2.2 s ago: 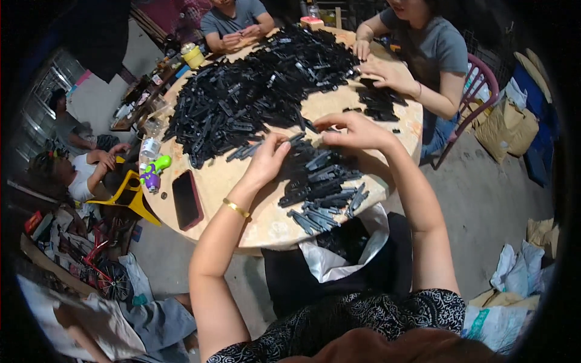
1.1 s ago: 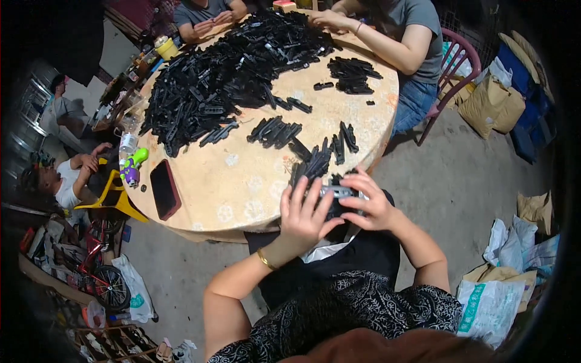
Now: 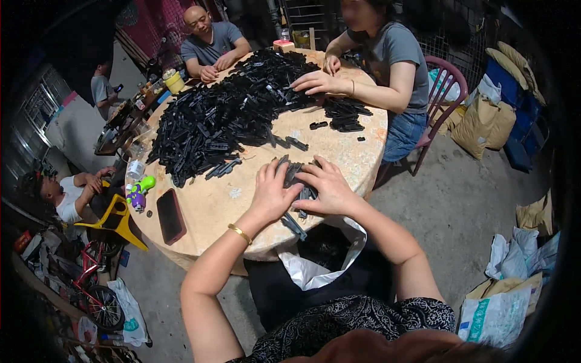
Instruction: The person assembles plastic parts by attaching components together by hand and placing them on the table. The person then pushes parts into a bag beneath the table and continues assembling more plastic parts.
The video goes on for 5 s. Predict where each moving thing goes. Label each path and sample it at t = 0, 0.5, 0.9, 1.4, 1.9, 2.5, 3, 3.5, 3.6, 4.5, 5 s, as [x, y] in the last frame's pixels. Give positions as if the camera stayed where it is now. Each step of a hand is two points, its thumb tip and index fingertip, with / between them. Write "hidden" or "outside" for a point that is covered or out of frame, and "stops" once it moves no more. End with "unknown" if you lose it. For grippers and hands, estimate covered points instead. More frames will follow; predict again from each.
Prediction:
bunch of assembled black plastic parts: [299, 184] [319, 197] [329, 217] hidden hidden hidden hidden hidden hidden hidden hidden
bunch of loose black plastic parts: hidden hidden hidden [228, 141] [228, 141] [228, 135] [244, 144] [259, 155] [261, 157] hidden hidden
left hand: [299, 187]/[284, 163] [324, 207]/[308, 187] [332, 239]/[328, 219] [287, 214]/[284, 205] [198, 137]/[182, 136] [207, 133]/[194, 129] [231, 133]/[219, 128] [257, 143]/[249, 132] [257, 146]/[251, 135] [236, 140]/[239, 137] [250, 147]/[246, 136]
right hand: [297, 205]/[300, 174] [321, 229]/[322, 204] [338, 250]/[336, 237] [336, 221]/[336, 218] [275, 134]/[277, 119] [244, 117]/[247, 100] [254, 132]/[261, 122] [267, 134]/[271, 127] [268, 136]/[268, 128] [253, 142]/[251, 142] [253, 146]/[253, 140]

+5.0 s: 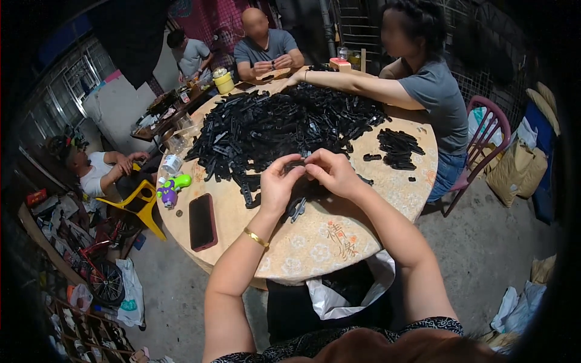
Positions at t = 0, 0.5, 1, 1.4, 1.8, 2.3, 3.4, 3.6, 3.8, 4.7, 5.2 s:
long black plastic part: [298, 163] [309, 165] [311, 167] [327, 191] [341, 228] stops
long black plastic part: hidden hidden hidden hidden hidden [286, 160] [309, 168] [310, 171] [307, 172] [333, 215] [331, 224]
left hand: [301, 169]/[299, 156] [303, 173]/[301, 161] [304, 175]/[302, 162] [323, 196]/[323, 187] [308, 176]/[310, 164] [293, 165]/[288, 154] [304, 177]/[303, 158] [307, 181]/[305, 164] [304, 180]/[304, 167] [329, 218]/[331, 207] [314, 198]/[315, 184]
right hand: [306, 169]/[306, 163] [312, 179]/[312, 160] [314, 175]/[315, 163] [336, 144]/[330, 142] [337, 153]/[337, 144] [324, 149]/[327, 137] [315, 181]/[312, 165] [314, 181]/[313, 167] [312, 184]/[311, 168] [352, 147]/[348, 143] [332, 182]/[328, 172]

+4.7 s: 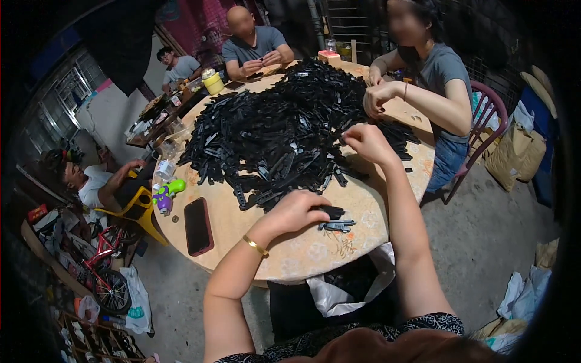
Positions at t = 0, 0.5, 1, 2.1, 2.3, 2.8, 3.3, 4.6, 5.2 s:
long black plastic part: hidden hidden [283, 169] [290, 168] [297, 169] [299, 171] [303, 174] [321, 220] [321, 220]
left hand: [325, 215]/[326, 204] [308, 195]/[309, 181] [291, 167]/[286, 165] [297, 178]/[293, 164] [296, 177]/[294, 164] [298, 179]/[296, 166] [303, 184]/[303, 170] [292, 169]/[286, 154] [294, 171]/[291, 155]
right hand: [345, 141]/[341, 136] [327, 178]/[322, 167] [318, 151]/[313, 137] [307, 174]/[301, 165] [305, 177]/[300, 162] [308, 177]/[306, 163] [316, 158]/[313, 147] [305, 165]/[298, 159] [305, 168]/[306, 149]

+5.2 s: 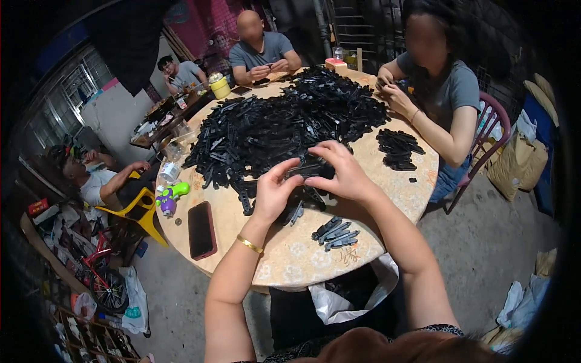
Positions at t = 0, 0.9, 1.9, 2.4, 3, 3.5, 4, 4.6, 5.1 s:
long black plastic part: [305, 170] [305, 177] [321, 229] [321, 229] [321, 229] [321, 229] hidden hidden hidden
long black plastic part: hidden hidden [308, 176] [298, 174] [306, 174] [307, 175] [332, 216] stops
long black plastic part: hidden hidden hidden hidden hidden hidden hidden [313, 198] [306, 174]
left hand: [301, 178]/[298, 161] [304, 182]/[301, 169] [310, 182]/[308, 173] [298, 173]/[297, 165] [303, 181]/[299, 164] [303, 182]/[302, 169] [325, 218]/[325, 209] [309, 199]/[304, 198] [307, 180]/[304, 163]
right hand: [312, 175]/[314, 156] [313, 183]/[312, 170] [342, 160]/[342, 153] [312, 173]/[308, 161] [311, 184]/[309, 169] [312, 182]/[312, 169] [353, 138]/[348, 136] [354, 149]/[358, 139] [310, 176]/[308, 166]

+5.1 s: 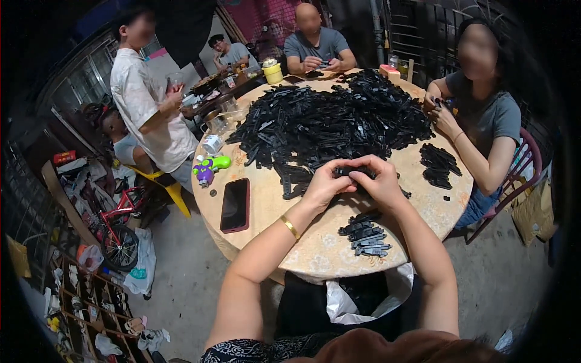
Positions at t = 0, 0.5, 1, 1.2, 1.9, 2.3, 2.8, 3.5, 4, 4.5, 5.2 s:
long black plastic part: [350, 172] [355, 168] [354, 171] [355, 173] [357, 212] stops
long black plastic part: hidden hidden hidden hidden hidden hidden [340, 171] [349, 171] [351, 174] [350, 186] [348, 171]
left hand: [350, 178]/[349, 161] [346, 170]/[349, 161] [348, 177]/[349, 164] [349, 179]/[349, 166] [355, 184]/[353, 172] [358, 167]/[359, 159] [336, 166]/[339, 162] [339, 168]/[343, 164] [344, 169]/[347, 168] [345, 177]/[348, 184] [346, 174]/[346, 159]
right hand: [354, 174]/[353, 164] [355, 174]/[355, 157] [358, 180]/[357, 170] [358, 179]/[357, 169] [389, 160]/[383, 151] [379, 173]/[384, 158] [388, 163]/[390, 159] [403, 169]/[395, 165] [363, 171]/[365, 167] [356, 192]/[354, 179] [352, 179]/[353, 164]

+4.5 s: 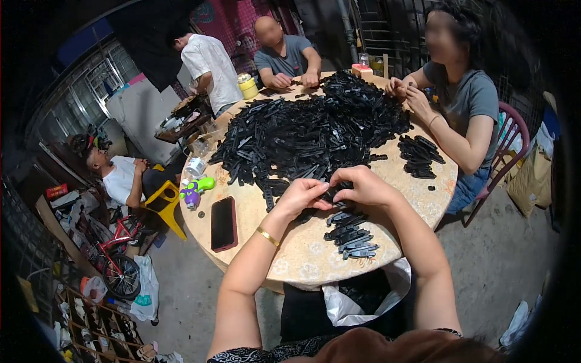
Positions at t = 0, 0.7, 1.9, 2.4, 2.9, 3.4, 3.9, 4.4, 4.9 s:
long black plastic part: [333, 191] [329, 175] [348, 217] [348, 218] hidden hidden hidden hidden hidden
left hand: [325, 183]/[330, 189] [325, 180]/[324, 164] [344, 218]/[348, 210] [340, 178]/[339, 163] [316, 166]/[321, 165] [325, 178]/[328, 168] [326, 179]/[326, 167] [325, 183]/[324, 172] [327, 185]/[327, 170]
right hand: [337, 196]/[333, 183] [331, 184]/[331, 169] [373, 150]/[370, 142] [379, 159]/[378, 157] [337, 176]/[334, 165] [330, 180]/[333, 170] [334, 179]/[336, 166] [336, 188]/[336, 172] [337, 184]/[336, 172]

